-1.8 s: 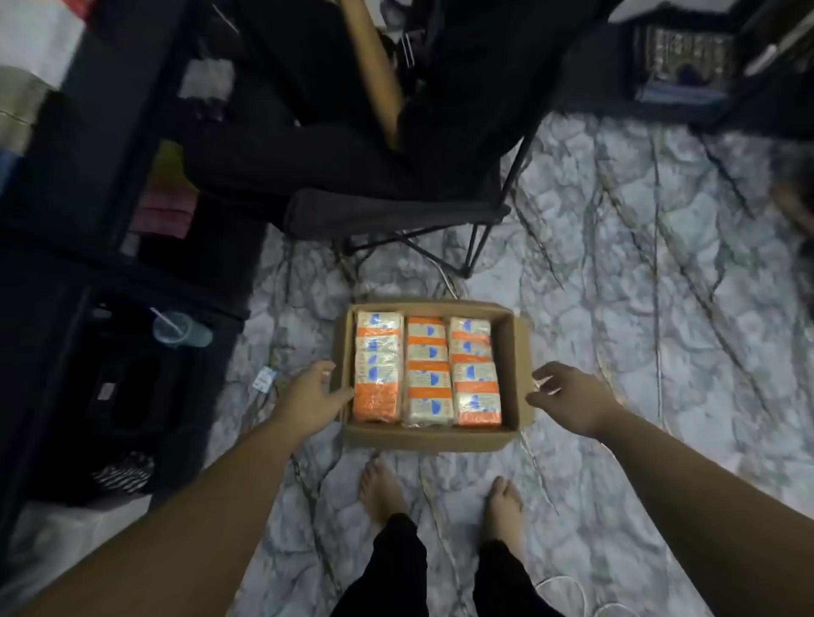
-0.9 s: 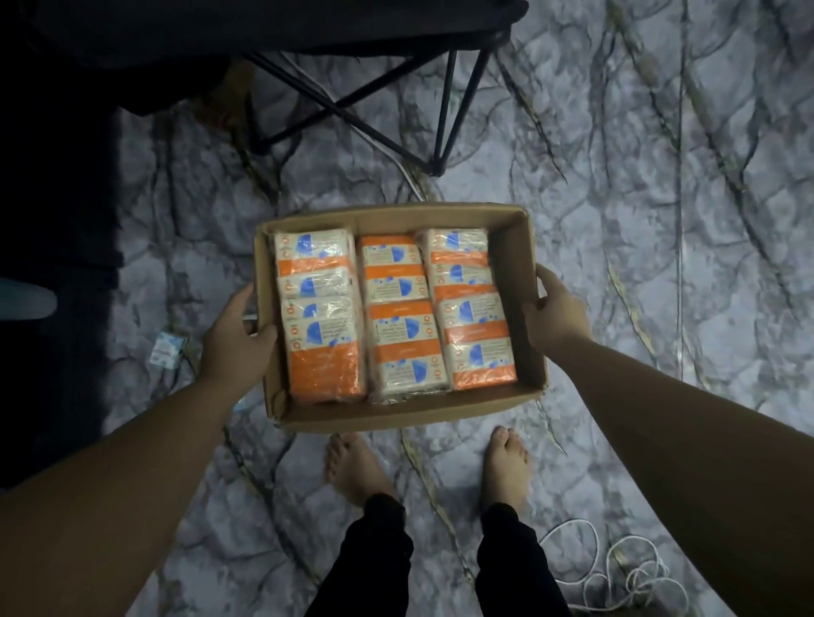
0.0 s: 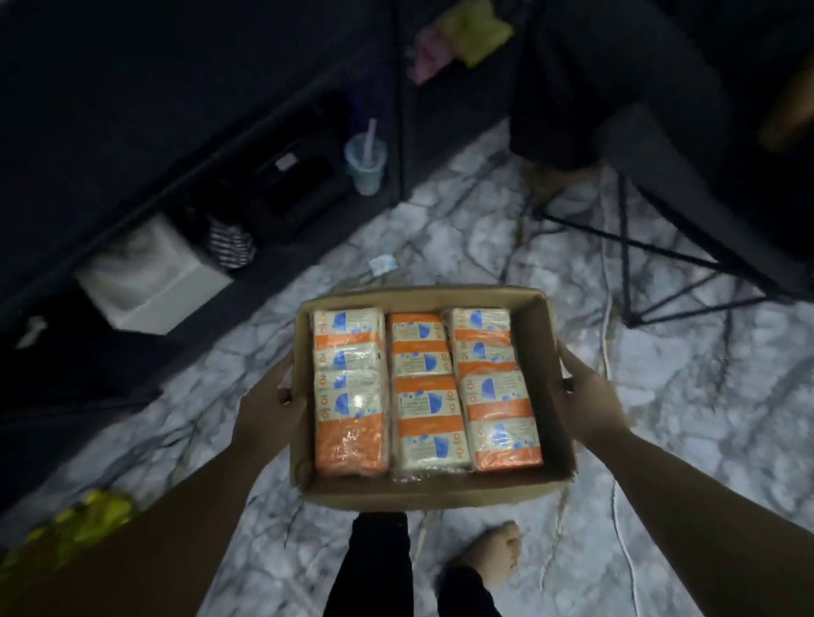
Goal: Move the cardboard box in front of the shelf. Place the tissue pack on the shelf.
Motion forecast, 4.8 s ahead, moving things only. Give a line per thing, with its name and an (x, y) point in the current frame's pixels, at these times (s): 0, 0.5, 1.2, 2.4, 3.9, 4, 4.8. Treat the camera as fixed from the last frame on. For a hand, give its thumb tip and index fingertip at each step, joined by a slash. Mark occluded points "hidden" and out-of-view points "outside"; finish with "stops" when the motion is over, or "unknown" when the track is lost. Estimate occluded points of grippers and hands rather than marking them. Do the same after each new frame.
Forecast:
open cardboard box: (430, 397) (149, 341) (85, 331) hidden hidden hidden hidden
tissue pack with wide orange end: (350, 392) (350, 392) (350, 392) (158, 397) hidden hidden hidden
orange-striped tissue pack: (493, 389) (493, 389) (493, 389) (287, 308) hidden hidden hidden
left hand: (307, 390)/(302, 352) (155, 421)/(137, 381) (175, 412)/(153, 402) (177, 384)/(88, 375) unknown
right hand: (555, 373)/(556, 337) (372, 291)/(355, 261) (335, 282)/(333, 260) (245, 327)/(261, 263) unknown

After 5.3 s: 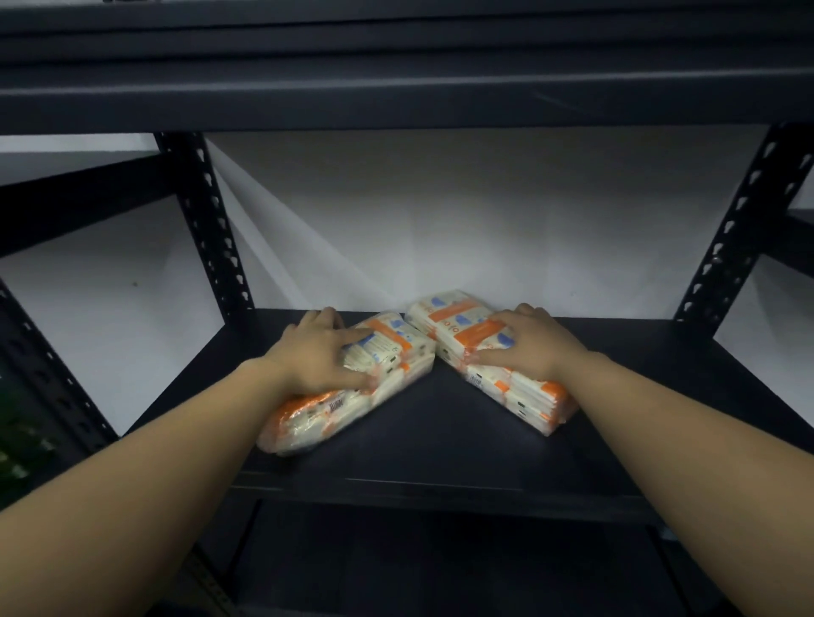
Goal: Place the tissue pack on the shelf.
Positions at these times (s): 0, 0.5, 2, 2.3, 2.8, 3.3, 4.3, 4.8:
tissue pack with wide orange end: (350, 382) (347, 352) (334, 356) stops
orange-striped tissue pack: (490, 359) (534, 381) (571, 403) (569, 404) (658, 413) (659, 414) (684, 363) (700, 364)
left hand: (379, 378)/(373, 326) (401, 368)/(396, 325) (532, 419)/(531, 353) (508, 412)/(512, 358) (554, 385)/(548, 344) (557, 403)/(536, 362) (555, 400)/(535, 371) (561, 399)/(538, 372)
right hand: (469, 355)/(486, 318) (520, 384)/(526, 338) (606, 437)/(592, 365) (616, 441)/(603, 375) (693, 459)/(700, 387) (613, 423)/(619, 350) (655, 345)/(686, 321) (655, 331)/(681, 315)

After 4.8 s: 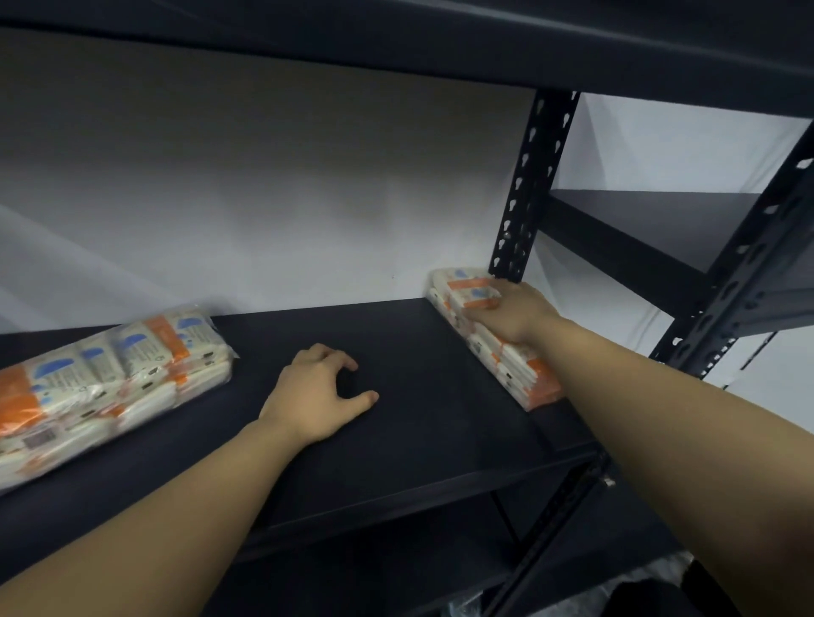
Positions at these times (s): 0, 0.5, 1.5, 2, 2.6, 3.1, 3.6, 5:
tissue pack with wide orange end: (104, 388) (104, 388) (104, 388) (104, 388) (104, 388) (104, 388) (126, 374) (212, 319)
orange-striped tissue pack: (493, 335) (494, 335) (498, 334) (494, 333) (499, 335) (513, 336) stops
left hand: (376, 392)/(357, 365) (461, 344)/(436, 305) (488, 349)/(460, 329) (482, 343)/(460, 304) (477, 343)/(460, 299) (326, 360)/(319, 314) (166, 394)/(131, 330) (251, 350)/(238, 282)
right hand: (458, 308)/(482, 289) (457, 316)/(474, 289) (503, 327)/(526, 306) (491, 360)/(521, 310) (500, 354)/(524, 321) (379, 398)/(391, 358) (348, 416)/(368, 377) (353, 418)/(374, 386)

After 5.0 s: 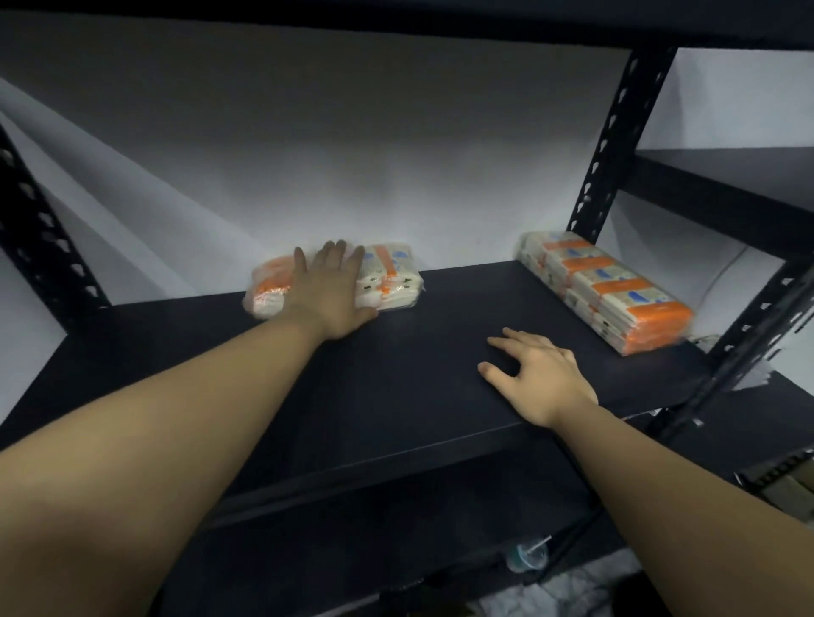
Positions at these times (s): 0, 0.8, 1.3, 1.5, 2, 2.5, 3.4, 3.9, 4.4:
orange-striped tissue pack: hidden outside outside outside outside outside outside outside (568, 521)
left hand: (377, 307)/(359, 248) outside/(406, 589) outside outside outside outside outside outside outside
right hand: (483, 360)/(489, 336) (519, 602)/(512, 535) outside outside outside outside outside outside outside/(639, 530)

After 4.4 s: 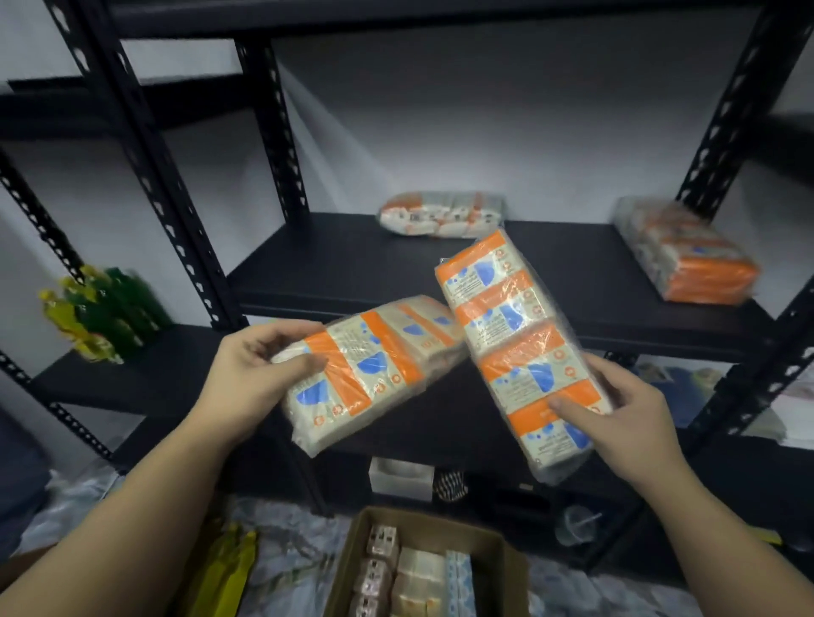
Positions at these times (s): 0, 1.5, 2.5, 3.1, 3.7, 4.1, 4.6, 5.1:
orange-striped tissue pack: (521, 352) (501, 261) (566, 273) (564, 277) (589, 295) (592, 297) (581, 283) (578, 281)
orange-striped tissue pack: (371, 369) (379, 264) (418, 236) (414, 235) (404, 231) stops
left hand: (323, 360)/(322, 333) (395, 264)/(398, 230) (454, 236)/(453, 208) (472, 256)/(468, 217) (529, 291)/(588, 227) (538, 300)/(588, 253) (532, 286)/(563, 244) (508, 276)/(519, 246)
right hand: (552, 407)/(564, 362) (499, 268)/(516, 261) (579, 265)/(595, 263) (540, 297)/(595, 245) (638, 332)/(611, 262) (618, 336)/(624, 259) (623, 313)/(622, 264) (634, 323)/(663, 280)

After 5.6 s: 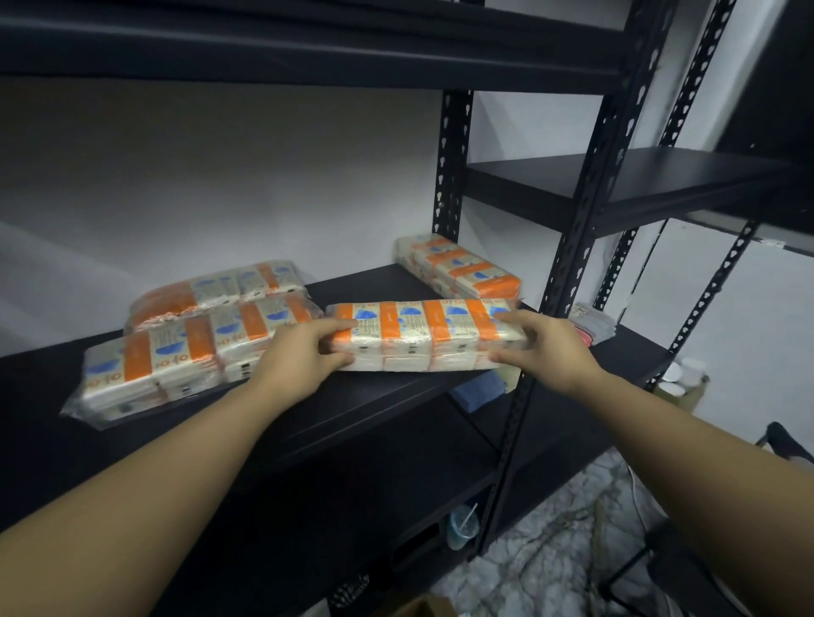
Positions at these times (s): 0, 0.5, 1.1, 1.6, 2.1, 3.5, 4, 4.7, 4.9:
orange-striped tissue pack: (425, 336) (469, 253) (478, 223) (469, 235) (465, 234) (460, 240) stops
orange-striped tissue pack: (193, 355) (193, 355) (193, 355) (193, 355) (193, 355) (247, 347) (282, 350) (271, 349) (274, 348)
left hand: (352, 356)/(352, 316) (379, 249)/(383, 222) (409, 214)/(405, 199) (401, 221)/(400, 216) (403, 225)/(391, 225) (281, 338)/(267, 312) (256, 387)/(250, 335) (219, 394)/(202, 322) (219, 392)/(198, 327)
right hand: (492, 357)/(496, 314) (528, 287)/(540, 258) (501, 266)/(516, 245) (483, 282)/(499, 259) (476, 281)/(493, 256) (364, 327)/(371, 296) (337, 353)/(327, 301) (320, 361)/(305, 291) (318, 361)/(294, 301)

